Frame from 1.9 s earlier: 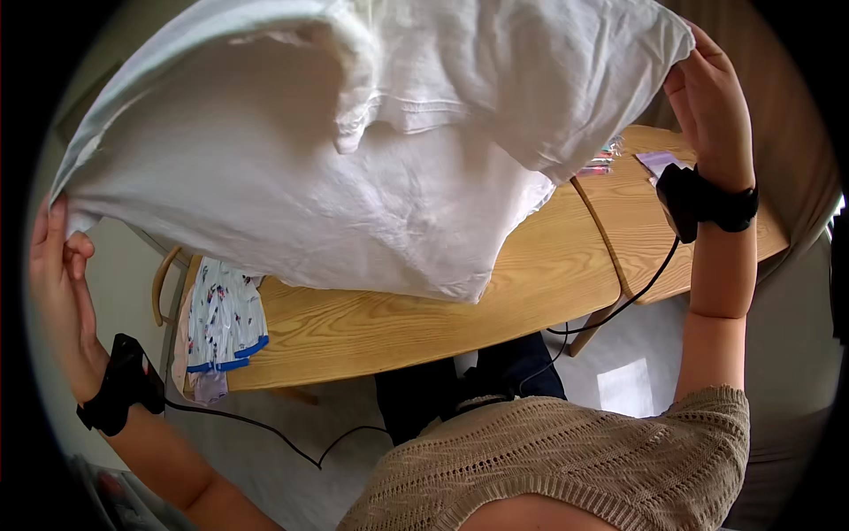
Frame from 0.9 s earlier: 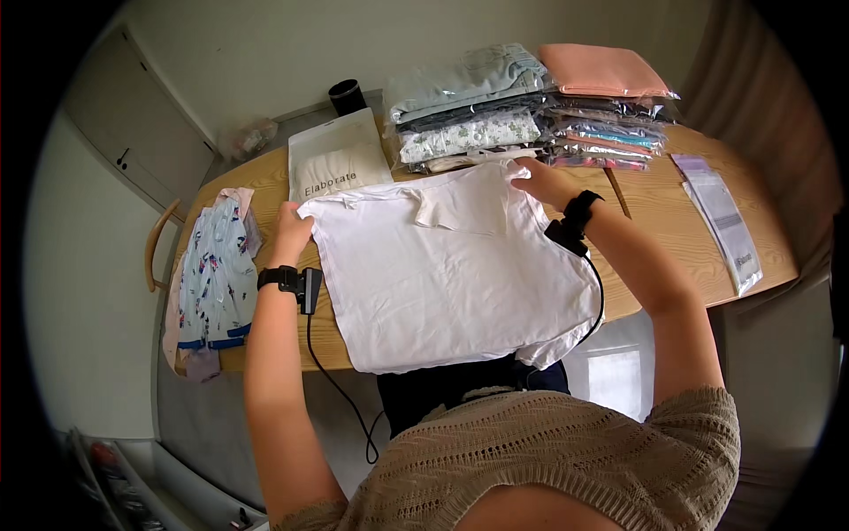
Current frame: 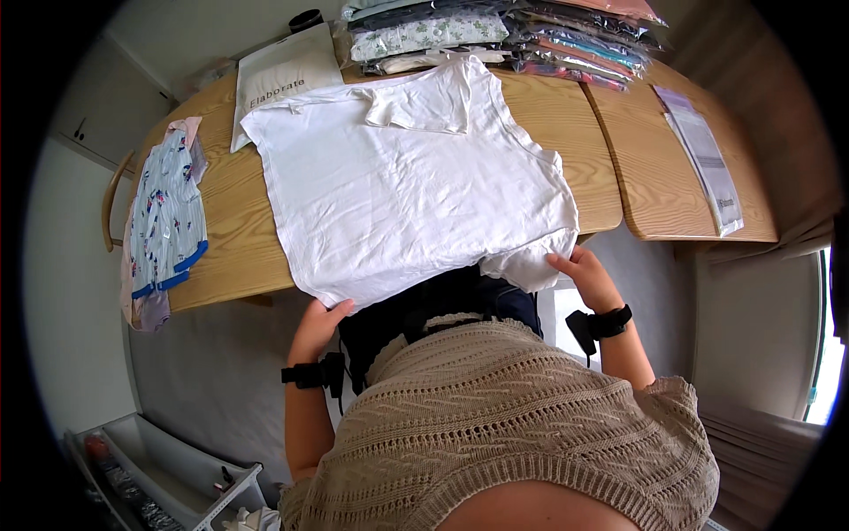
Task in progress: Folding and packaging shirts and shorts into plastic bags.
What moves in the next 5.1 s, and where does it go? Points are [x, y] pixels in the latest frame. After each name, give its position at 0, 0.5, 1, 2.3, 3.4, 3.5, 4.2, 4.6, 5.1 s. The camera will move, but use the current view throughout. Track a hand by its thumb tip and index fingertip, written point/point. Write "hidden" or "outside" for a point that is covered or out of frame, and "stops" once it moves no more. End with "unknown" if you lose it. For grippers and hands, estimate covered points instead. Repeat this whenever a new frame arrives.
white T-shirt: [411, 186] [402, 188] [400, 167] [396, 176] [443, 175] [442, 175] [414, 170] stops
left hand: [348, 302]/[346, 285] [261, 289]/[275, 275] [293, 263]/[290, 236] [298, 262]/[294, 226] [429, 153]/[433, 139] [420, 162]/[427, 151] [390, 155]/[437, 148] [389, 157]/[402, 153] [380, 167]/[399, 148]
right hand: [552, 254]/[544, 249] [561, 181]/[542, 185] [557, 182]/[559, 175] [546, 207]/[553, 195] [551, 219]/[556, 209] stops

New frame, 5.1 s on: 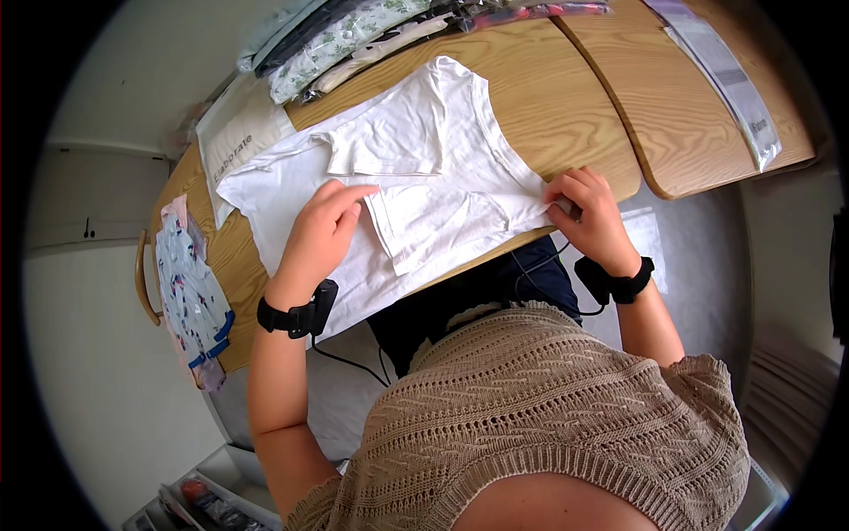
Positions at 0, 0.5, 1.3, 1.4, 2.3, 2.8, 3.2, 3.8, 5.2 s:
white T-shirt: [381, 206] [366, 208] [366, 206] [362, 206] [438, 208] [377, 191] [413, 196] [422, 195] [393, 217]
left hand: [350, 207]/[362, 179] [223, 232]/[221, 203] [231, 188]/[232, 179] [228, 205]/[229, 194] [435, 155]/[400, 125] [436, 193]/[457, 157] [370, 161]/[364, 144] [391, 198]/[386, 165] [296, 261]/[293, 265]
right hand: [556, 210]/[556, 200] [534, 165]/[516, 134] [435, 56]/[431, 60] [450, 44]/[444, 51] [446, 96]/[442, 105] [492, 87]/[477, 83] [481, 85]/[475, 83] [473, 82]/[478, 81] [441, 242]/[409, 203]

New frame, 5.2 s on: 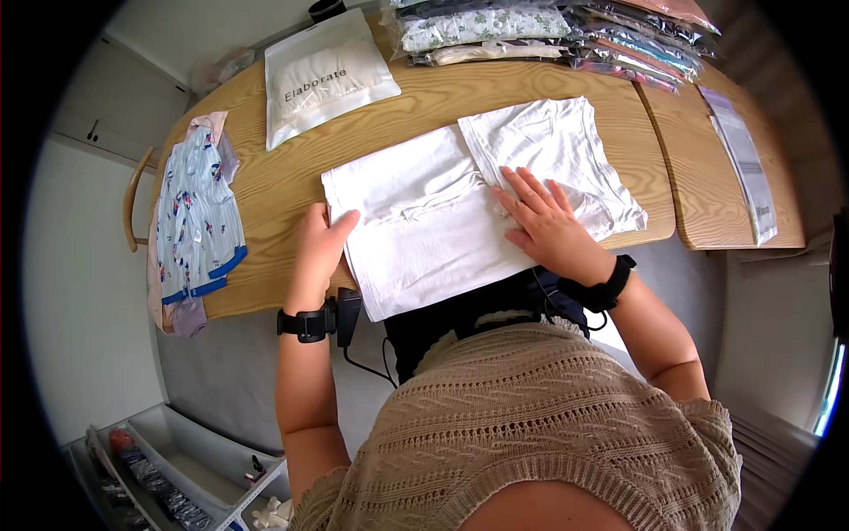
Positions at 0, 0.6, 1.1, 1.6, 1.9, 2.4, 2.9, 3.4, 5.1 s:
white T-shirt: [471, 199] [479, 199] [478, 201] [524, 174] [582, 166] [585, 189] [592, 170] [573, 176] [573, 167]
left hand: [350, 212]/[337, 218] [353, 216]/[354, 229] [359, 239]/[373, 246] [413, 145]/[423, 162] [573, 101]/[573, 117] [584, 162]/[582, 148] [563, 277]/[562, 209] [532, 259]/[564, 215] [506, 115]/[499, 130]
right hand: [511, 235]/[498, 190] [523, 233]/[506, 190] [468, 244]/[469, 192] [475, 235]/[475, 186] [564, 181]/[537, 162] [575, 183]/[546, 165] [597, 176]/[567, 161] [636, 205]/[637, 221] [541, 213]/[552, 167]

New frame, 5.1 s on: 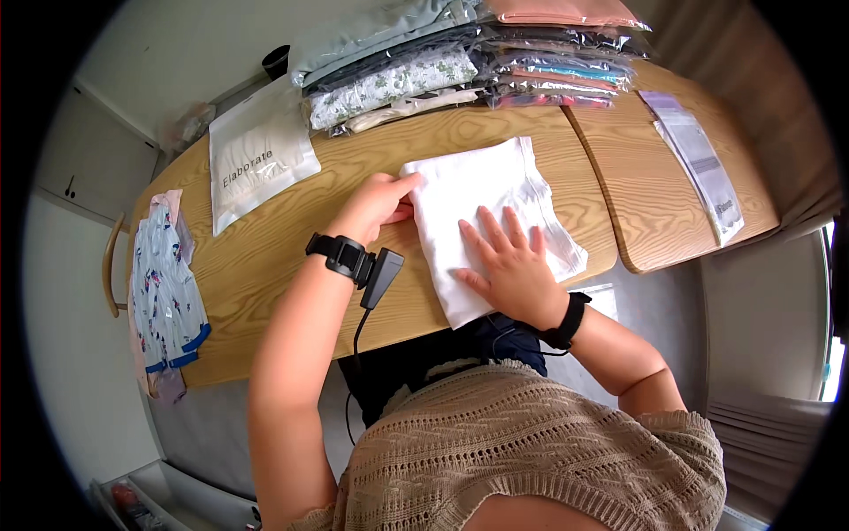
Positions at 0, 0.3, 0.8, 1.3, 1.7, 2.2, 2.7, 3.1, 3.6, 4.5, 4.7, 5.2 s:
white T-shirt: [488, 219] [487, 220] [488, 196] [488, 196] [488, 196] [488, 196] [488, 196] [488, 196] [484, 194] [478, 191] [471, 205] [498, 225]
Elaborate plastic bag with lace stripe print: [699, 170] [699, 170] [699, 170] [699, 170] [705, 169] [710, 170] [757, 142] [626, 63] [360, 230] [282, 255] stops
left hand: [419, 176]/[418, 189] [419, 182]/[404, 159] [444, 245]/[439, 198] [432, 221]/[411, 181] [428, 220]/[407, 181] [428, 222]/[408, 181] [430, 221]/[410, 182] [408, 170]/[365, 107] [245, 276]/[251, 266] [335, 290]/[311, 254] [430, 311]/[423, 262] [467, 317]/[479, 301]
right hand: [460, 273]/[468, 223] [461, 278]/[468, 228] [489, 254]/[493, 199] [649, 160]/[651, 151] [711, 219]/[711, 217] [737, 213]/[735, 215] [786, 166]/[789, 156] [763, 107]/[756, 68] [459, 25]/outside [516, 163]/[528, 153] [519, 197]/[526, 176] [521, 318]/[513, 279]

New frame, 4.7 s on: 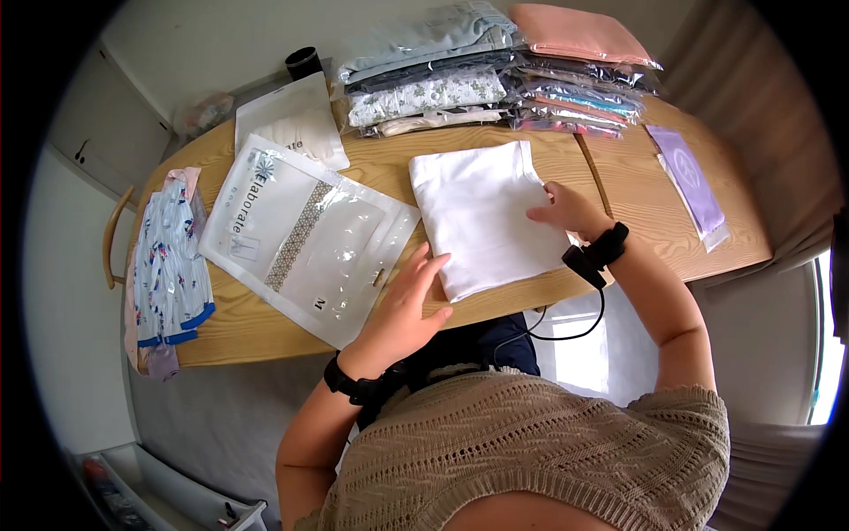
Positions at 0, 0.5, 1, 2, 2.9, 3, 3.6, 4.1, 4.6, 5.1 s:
white T-shirt: [484, 216] [511, 235] [491, 256] [503, 308] [524, 251] [524, 251] [521, 260] [514, 264] stops
Elaborate plastic bag with lace stripe print: [308, 239] [308, 239] [308, 239] [308, 239] [301, 235] [301, 236] [281, 238] [281, 243] [281, 240] [148, 224]
left hand: [443, 307]/[442, 259] [477, 317]/[489, 302] [421, 264]/[416, 265] [430, 328]/[448, 293] [369, 310]/[346, 277] [368, 310]/[346, 276] [327, 296]/[337, 262] [314, 282]/[314, 267] [322, 292]/[320, 277] [176, 327]/[172, 310]
right hand: [530, 212]/[538, 194] [525, 323]/[522, 284] [542, 306]/[520, 283] [537, 299]/[526, 286] [532, 258]/[533, 246] [531, 259]/[533, 247] [531, 256]/[533, 254] [528, 259]/[530, 260] stops

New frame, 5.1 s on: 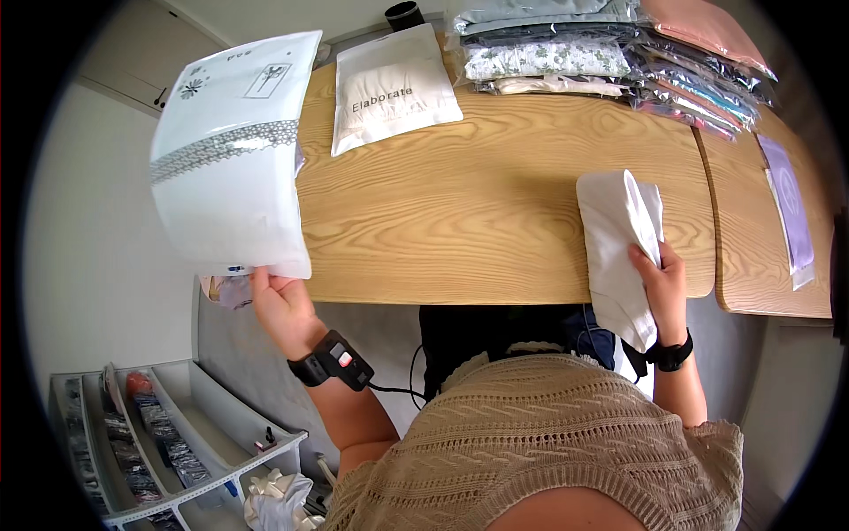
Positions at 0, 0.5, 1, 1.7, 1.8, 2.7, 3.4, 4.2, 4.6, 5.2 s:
white T-shirt: [620, 252] [622, 250] [622, 252] [575, 237] [562, 242] [575, 248] [587, 226] [582, 212] [580, 221] [608, 262]
Elaborate plastic bag with lace stripe print: [236, 159] [355, 195] [352, 189] [365, 194] stops
left hand: [257, 260]/[255, 244] [422, 258]/[432, 257] [365, 264]/[362, 229] [464, 267]/[472, 211] [501, 281]/[521, 241] [520, 297]/[535, 272] [528, 212]/[525, 203] [533, 170]/[511, 173] [543, 178]/[536, 176] [570, 271]/[560, 260]
right hand: [632, 250]/[633, 250] [635, 248]/[637, 255] [634, 249]/[636, 253] [610, 272]/[600, 248] [609, 271]/[592, 249] [629, 294]/[642, 264] [633, 256]/[631, 235] [644, 199]/[632, 211] [642, 201]/[630, 206] [593, 272]/[632, 228]

